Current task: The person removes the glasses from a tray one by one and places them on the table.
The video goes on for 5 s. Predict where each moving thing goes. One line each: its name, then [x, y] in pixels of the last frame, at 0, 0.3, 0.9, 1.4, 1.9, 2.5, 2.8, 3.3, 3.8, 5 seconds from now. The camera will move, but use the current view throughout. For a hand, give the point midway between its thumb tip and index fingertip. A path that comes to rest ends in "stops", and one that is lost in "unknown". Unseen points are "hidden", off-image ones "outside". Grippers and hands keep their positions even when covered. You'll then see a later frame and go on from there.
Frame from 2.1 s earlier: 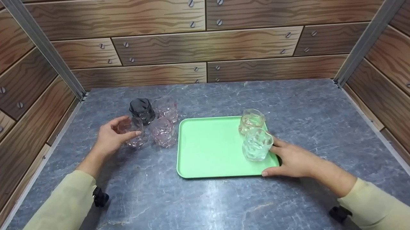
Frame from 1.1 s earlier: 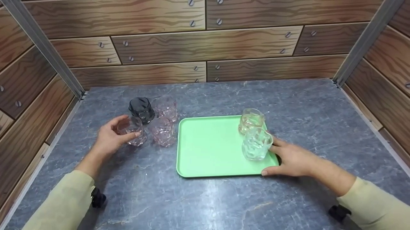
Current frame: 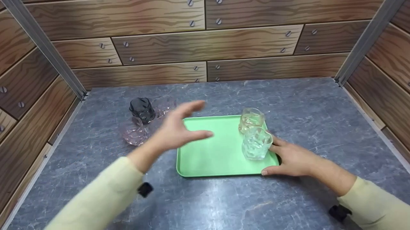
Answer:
clear faceted glass: [257, 144] [257, 144] [257, 144] [257, 144] [257, 144] [250, 143] [238, 138] [206, 136] [180, 139] [158, 157]
left hand: [215, 121] [243, 135] [259, 141] [263, 140] [263, 140] [256, 138] [242, 135] [212, 133] [186, 137] [164, 155]

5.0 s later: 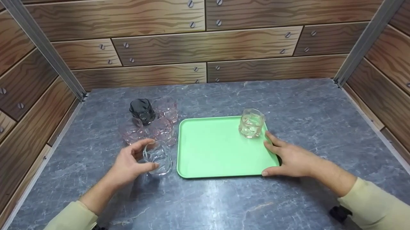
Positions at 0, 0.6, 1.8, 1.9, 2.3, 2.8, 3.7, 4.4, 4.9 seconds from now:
left hand: [165, 156] [166, 156] [162, 153] [159, 151] [169, 134] [228, 114] [262, 119] stops

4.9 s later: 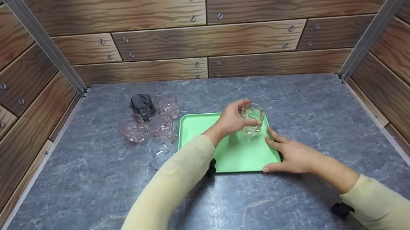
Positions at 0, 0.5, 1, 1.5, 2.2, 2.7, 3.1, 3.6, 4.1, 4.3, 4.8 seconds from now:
pink faceted glass: [252, 119] [249, 112] [228, 109] [191, 114] [146, 127] [128, 135] [122, 145] [124, 151] [127, 153] stops
left hand: [261, 114] [260, 107] [239, 105] [203, 110] [156, 124] [137, 132] [132, 142] [134, 148] [138, 150] stops

